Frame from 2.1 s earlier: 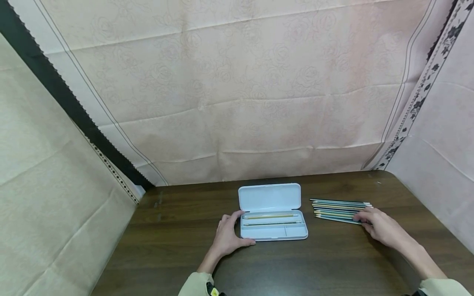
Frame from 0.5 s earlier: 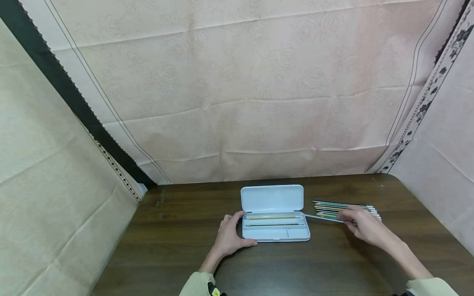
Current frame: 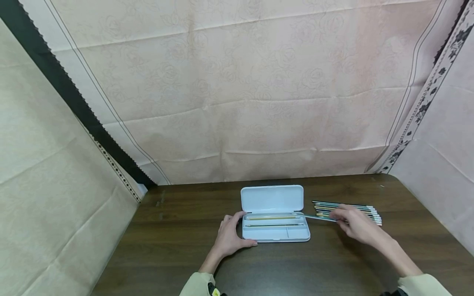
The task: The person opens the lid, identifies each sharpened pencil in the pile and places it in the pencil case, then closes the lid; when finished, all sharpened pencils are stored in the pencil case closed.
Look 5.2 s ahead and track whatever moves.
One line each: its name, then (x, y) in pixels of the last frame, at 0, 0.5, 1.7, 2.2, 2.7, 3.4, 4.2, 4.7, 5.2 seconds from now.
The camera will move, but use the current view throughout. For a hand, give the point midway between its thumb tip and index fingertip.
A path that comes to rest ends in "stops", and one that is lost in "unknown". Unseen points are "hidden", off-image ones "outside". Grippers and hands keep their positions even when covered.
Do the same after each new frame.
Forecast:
light blue pencil: (320, 218) (309, 218) (286, 216) (279, 218) (275, 219) stops
right hand: (332, 221) (323, 220) (301, 220) (294, 220) (287, 221) (284, 222) (282, 223) (297, 218) (331, 219)

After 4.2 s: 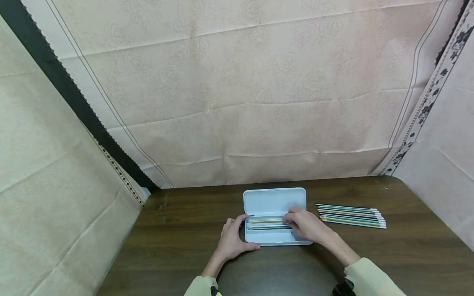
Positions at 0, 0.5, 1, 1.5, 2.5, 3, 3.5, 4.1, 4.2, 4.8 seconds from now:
teal pencil: (355, 224) (355, 224) (355, 224) (355, 224) (355, 224) (354, 225) (353, 226) (349, 225) (348, 225) (339, 223)
right hand: (285, 225) (300, 220) (335, 222) (355, 227) (366, 228) (366, 227) (364, 228) (361, 228) (360, 227) (350, 225)

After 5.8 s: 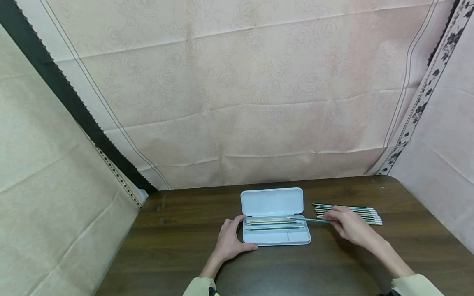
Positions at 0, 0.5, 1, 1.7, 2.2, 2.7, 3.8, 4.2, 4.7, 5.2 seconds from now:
teal pencil: (315, 220) (303, 221) (293, 222) (280, 223) (275, 225) stops
right hand: (325, 222) (318, 223) (309, 222) (296, 223) (289, 224) (285, 225) (314, 217) (347, 221) (361, 221) (364, 220)

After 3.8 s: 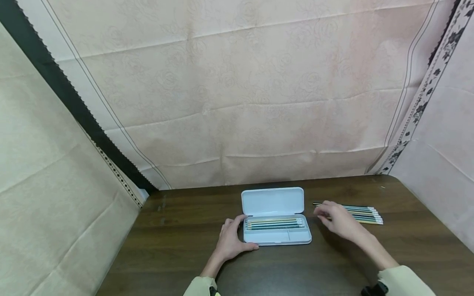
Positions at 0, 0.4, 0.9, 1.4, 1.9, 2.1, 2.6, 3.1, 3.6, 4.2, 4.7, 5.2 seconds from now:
teal pencil: (350, 217) (350, 217) (350, 217) (350, 217) (350, 217) (350, 217) (350, 218) (350, 217) (347, 217) (341, 216) (333, 216) (321, 217)
right hand: (315, 217) (348, 220) (362, 220) (365, 220) (365, 220) (364, 220) (363, 221) (364, 221) (361, 219) (356, 220) (348, 219) (335, 219)

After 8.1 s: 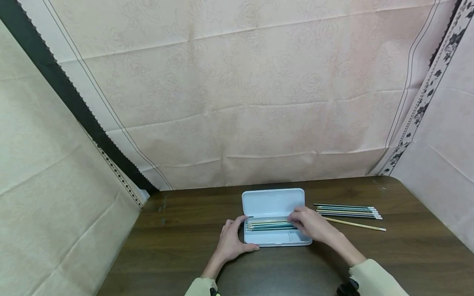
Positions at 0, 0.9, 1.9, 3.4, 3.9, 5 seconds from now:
right hand: (289, 225) (320, 215) (358, 209) stops

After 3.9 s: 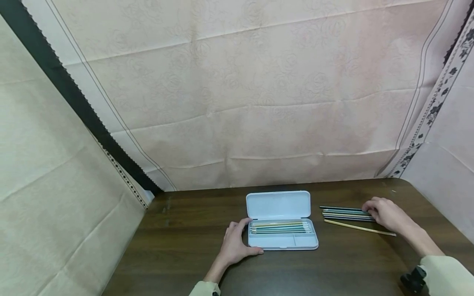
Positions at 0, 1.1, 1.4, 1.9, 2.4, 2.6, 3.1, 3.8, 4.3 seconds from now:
green-teal pencil: (353, 210) (353, 211) (353, 211) (352, 212) (349, 213) (348, 214) (343, 216) (329, 218) (320, 220)
right hand: (365, 212) (363, 213) (364, 212) (362, 214) (360, 217) (360, 218) (353, 219) (338, 220) (328, 221)

